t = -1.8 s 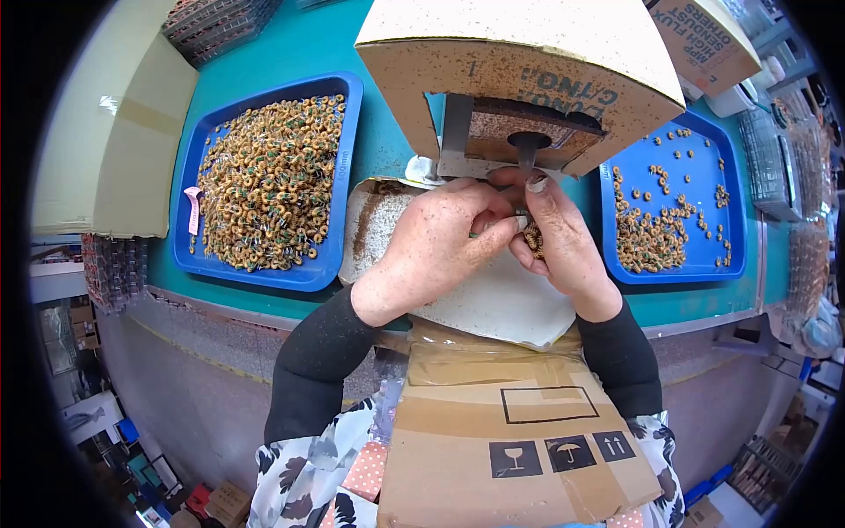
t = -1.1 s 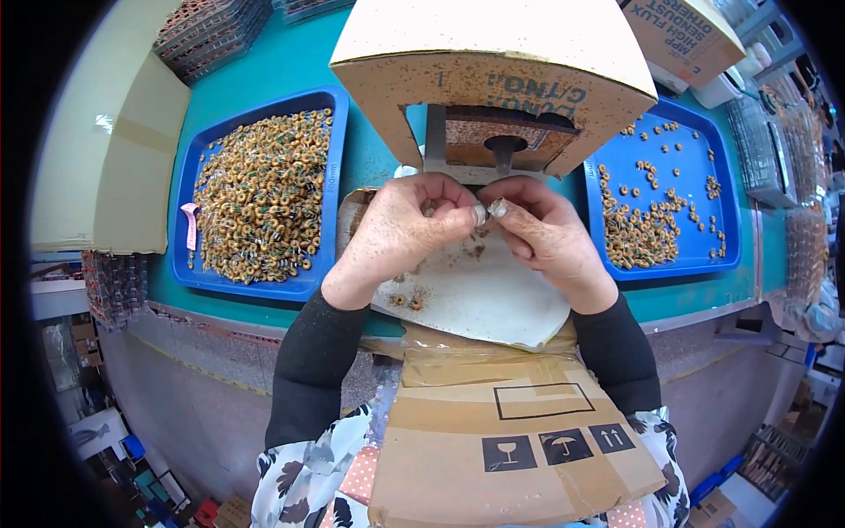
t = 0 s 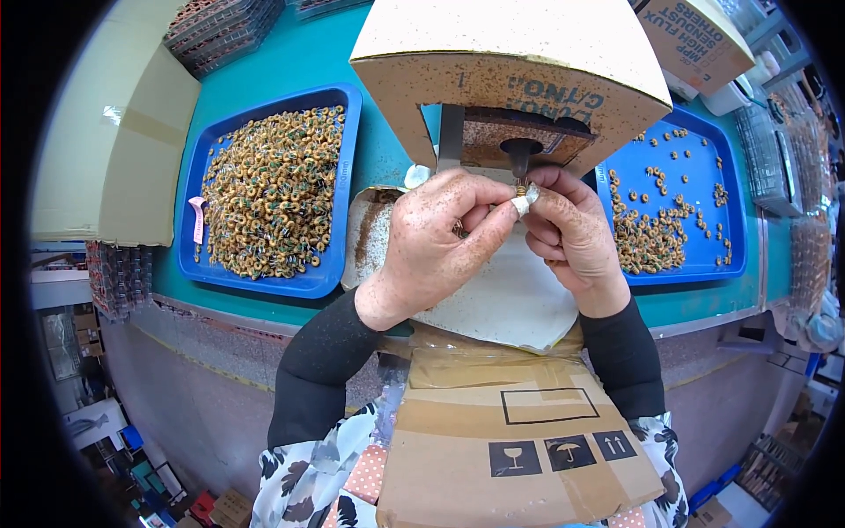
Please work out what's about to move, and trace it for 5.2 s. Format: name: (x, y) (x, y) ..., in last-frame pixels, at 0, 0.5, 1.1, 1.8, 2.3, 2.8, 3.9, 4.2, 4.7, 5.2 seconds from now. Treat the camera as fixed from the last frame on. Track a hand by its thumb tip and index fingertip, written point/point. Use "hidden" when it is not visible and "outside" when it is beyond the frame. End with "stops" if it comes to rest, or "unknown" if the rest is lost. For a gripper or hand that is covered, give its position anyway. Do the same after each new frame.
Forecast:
small copper-wound ring coil: hidden hidden hidden hidden hidden hidden (503, 212) (509, 210) (499, 195) (514, 194)
handful of copper-wound ring coils: hidden hidden hidden hidden (541, 232) (528, 240) hidden hidden (548, 252) (548, 260)
left hand: (507, 211)/(508, 198) (507, 209)/(505, 195) (505, 209)/(501, 197) (508, 214)/(496, 200) (445, 182)/(489, 194) (503, 246)/(495, 239) (493, 199)/(494, 212) (487, 201)/(494, 205) (489, 214)/(485, 197) (501, 214)/(501, 198)
right hand: (533, 192)/(525, 184) (535, 189)/(526, 179) (532, 189)/(526, 180) (532, 191)/(524, 183) (543, 177)/(507, 183) (537, 177)/(490, 195) (516, 201)/(501, 183) (518, 202)/(501, 182) (522, 197)/(511, 183) (527, 195)/(519, 181)

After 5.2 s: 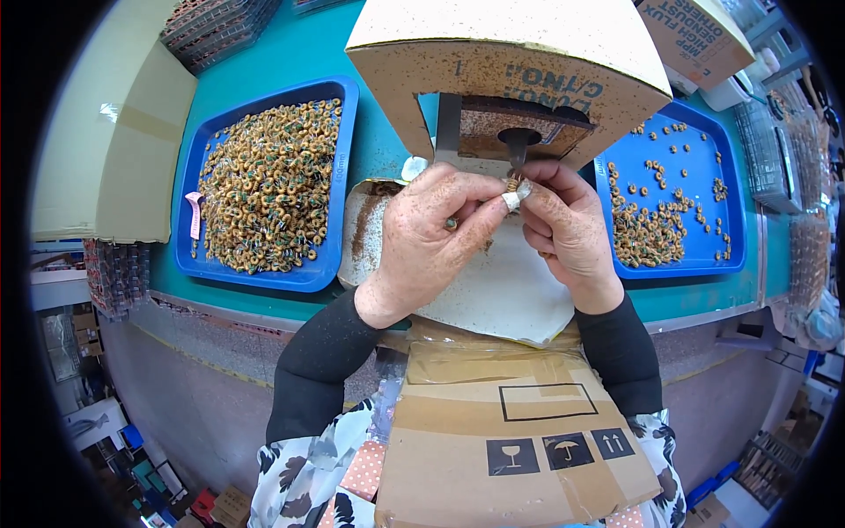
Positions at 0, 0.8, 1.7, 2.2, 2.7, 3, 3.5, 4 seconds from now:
handful of copper-wound ring coils: (547, 253) hidden hidden hidden (536, 231) (528, 234) hidden hidden
left hand: (500, 207)/(500, 190) (510, 196)/(506, 188) (507, 196)/(501, 190) (506, 207)/(497, 198) (487, 193)/(498, 186) (502, 228)/(501, 206) (502, 228)/(500, 213) (494, 207)/(489, 192)
right hand: (526, 187)/(518, 173) (534, 179)/(525, 166) (528, 180)/(521, 168) (528, 187)/(521, 178) (536, 175)/(499, 178) (529, 172)/(490, 177) (527, 189)/(502, 197) (521, 194)/(510, 178)

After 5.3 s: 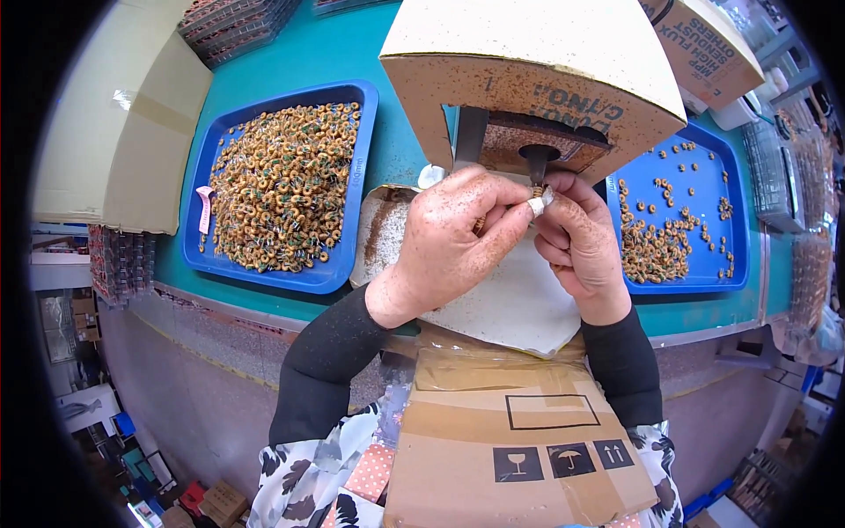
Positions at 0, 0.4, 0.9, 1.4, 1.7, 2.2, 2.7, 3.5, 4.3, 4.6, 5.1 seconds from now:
small copper-wound ring coil: hidden hidden hidden hidden hidden hidden hidden (520, 208) (534, 201) stops
left hand: (523, 213)/(521, 203) (519, 216)/(516, 208) (520, 211)/(512, 204) (523, 214)/(513, 206) (520, 216)/(506, 211) (523, 235)/(517, 223) (518, 242)/(511, 224) (507, 221)/(499, 201) (523, 222)/(520, 210) (522, 214)/(522, 202) (523, 219)/(521, 209)
right hand: (549, 193)/(542, 185) (544, 199)/(537, 190) (544, 196)/(538, 184) (545, 195)/(539, 186) (538, 203)/(529, 195) (548, 187)/(507, 189) (518, 220)/(499, 193) (532, 210)/(521, 192) (547, 199)/(537, 191) stops

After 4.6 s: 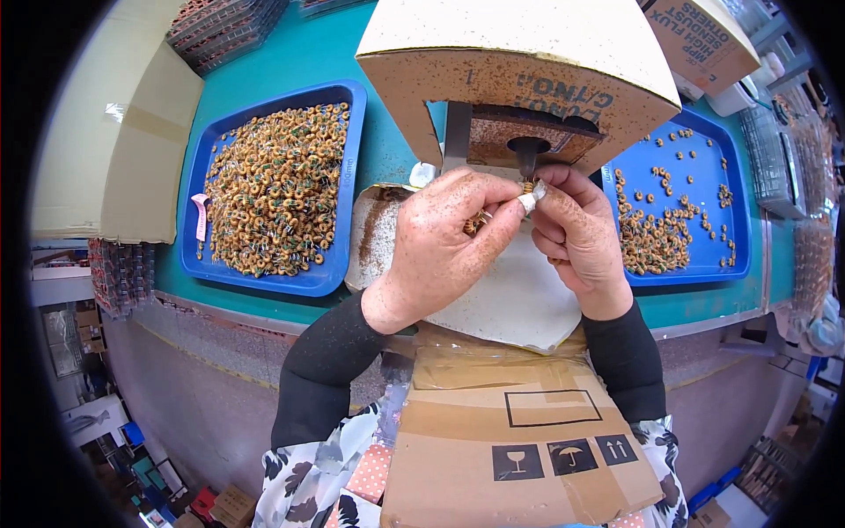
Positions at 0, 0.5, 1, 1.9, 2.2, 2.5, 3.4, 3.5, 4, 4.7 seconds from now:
small copper-wound ring coil: hidden hidden hidden hidden hidden (532, 265) (499, 227) (499, 225) (497, 214) (497, 211)
handful of copper-wound ring coils: (475, 223) (474, 226) (470, 222) (465, 212) (462, 237) (456, 235) (437, 229) (434, 224) (440, 235) (441, 230)
left hand: (515, 208)/(514, 196) (516, 214)/(513, 204) (512, 209)/(508, 201) (514, 205)/(498, 204) (486, 224)/(493, 221) (525, 278)/(530, 256) (479, 222)/(482, 212) (478, 217)/(479, 208) (490, 228)/(474, 208) (482, 223)/(484, 212)
right hand: (542, 189)/(532, 178) (539, 191)/(533, 184) (537, 188)/(531, 179) (528, 196)/(521, 189) (538, 182)/(514, 181) (539, 184)/(509, 182) (511, 206)/(493, 214) (510, 208)/(494, 207) (512, 211)/(492, 202) (511, 212)/(499, 198)

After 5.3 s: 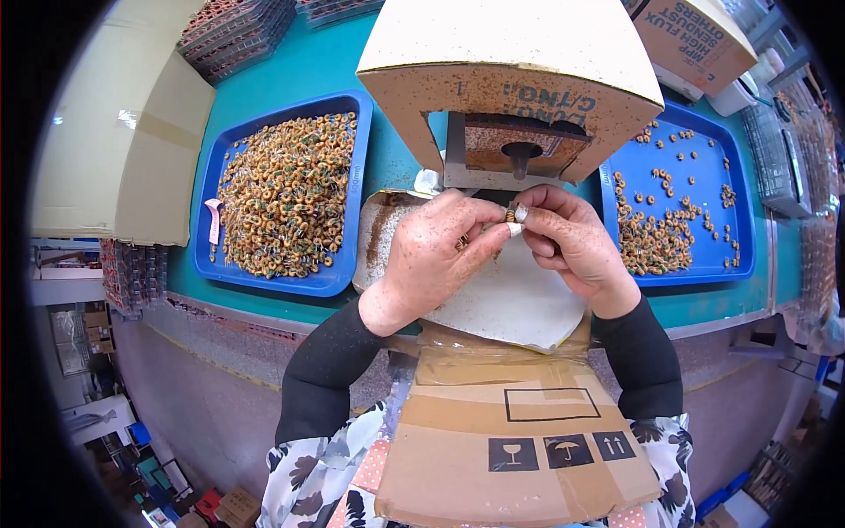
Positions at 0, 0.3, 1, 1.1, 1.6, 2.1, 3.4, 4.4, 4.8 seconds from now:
small copper-wound ring coil: (511, 215) (517, 206) (520, 193) (521, 189) (517, 200) (517, 193) hidden hidden hidden
handful of copper-wound ring coils: (462, 242) (463, 238) (467, 228) (466, 223) (461, 235) (463, 225) (463, 243) (451, 238) (458, 242)
left hand: (501, 233)/(497, 216) (509, 225)/(508, 211) (511, 212)/(505, 202) (511, 210)/(505, 200) (506, 221)/(502, 209) (506, 213)/(503, 202) (499, 259)/(507, 240) (493, 240)/(484, 222) (499, 235)/(493, 217)
right hand: (524, 210)/(518, 206) (527, 202)/(521, 195) (533, 195)/(524, 187) (534, 194)/(524, 186) (529, 199)/(521, 193) (530, 195)/(523, 188) (536, 188)/(510, 189) (508, 213)/(491, 207) (519, 211)/(505, 193)

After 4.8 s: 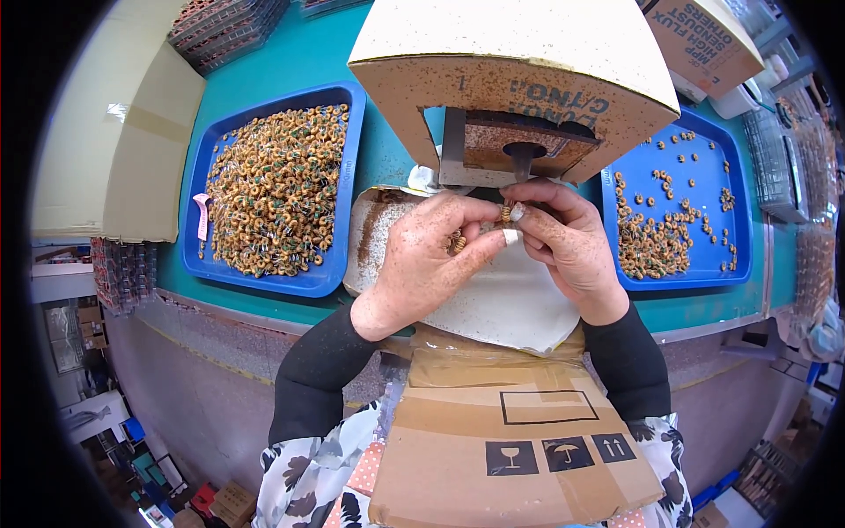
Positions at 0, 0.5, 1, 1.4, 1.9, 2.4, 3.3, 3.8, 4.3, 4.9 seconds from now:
small copper-wound ring coil: (506, 214) (521, 199) (524, 189) (518, 200) (519, 191) (520, 188) hidden hidden hidden hidden
handful of copper-wound ring coils: hidden (557, 240) (556, 238) (556, 240) (552, 236) (553, 233) (538, 233) (532, 244) hidden hidden
handful of copper-wound ring coils: (456, 243) (469, 237) (469, 222) (465, 237) (466, 227) (470, 227) (482, 254) (449, 233) (445, 213) (379, 231)
left hand: (498, 237)/(492, 218) (511, 222)/(509, 207) (510, 210)/(509, 199) (510, 222)/(507, 211) (509, 213)/(505, 202) (510, 211)/(504, 201) (522, 259)/(519, 240) (499, 231)/(484, 218) (490, 205)/(482, 203) (412, 223)/(406, 222)
right hand: (519, 212)/(505, 192) (534, 196)/(524, 187) (536, 191)/(526, 180) (532, 197)/(523, 190) (531, 193)/(523, 184) (532, 191)/(525, 184) (539, 183)/(504, 180) (521, 198)/(498, 200) (525, 199)/(515, 192) (464, 249)/(454, 230)

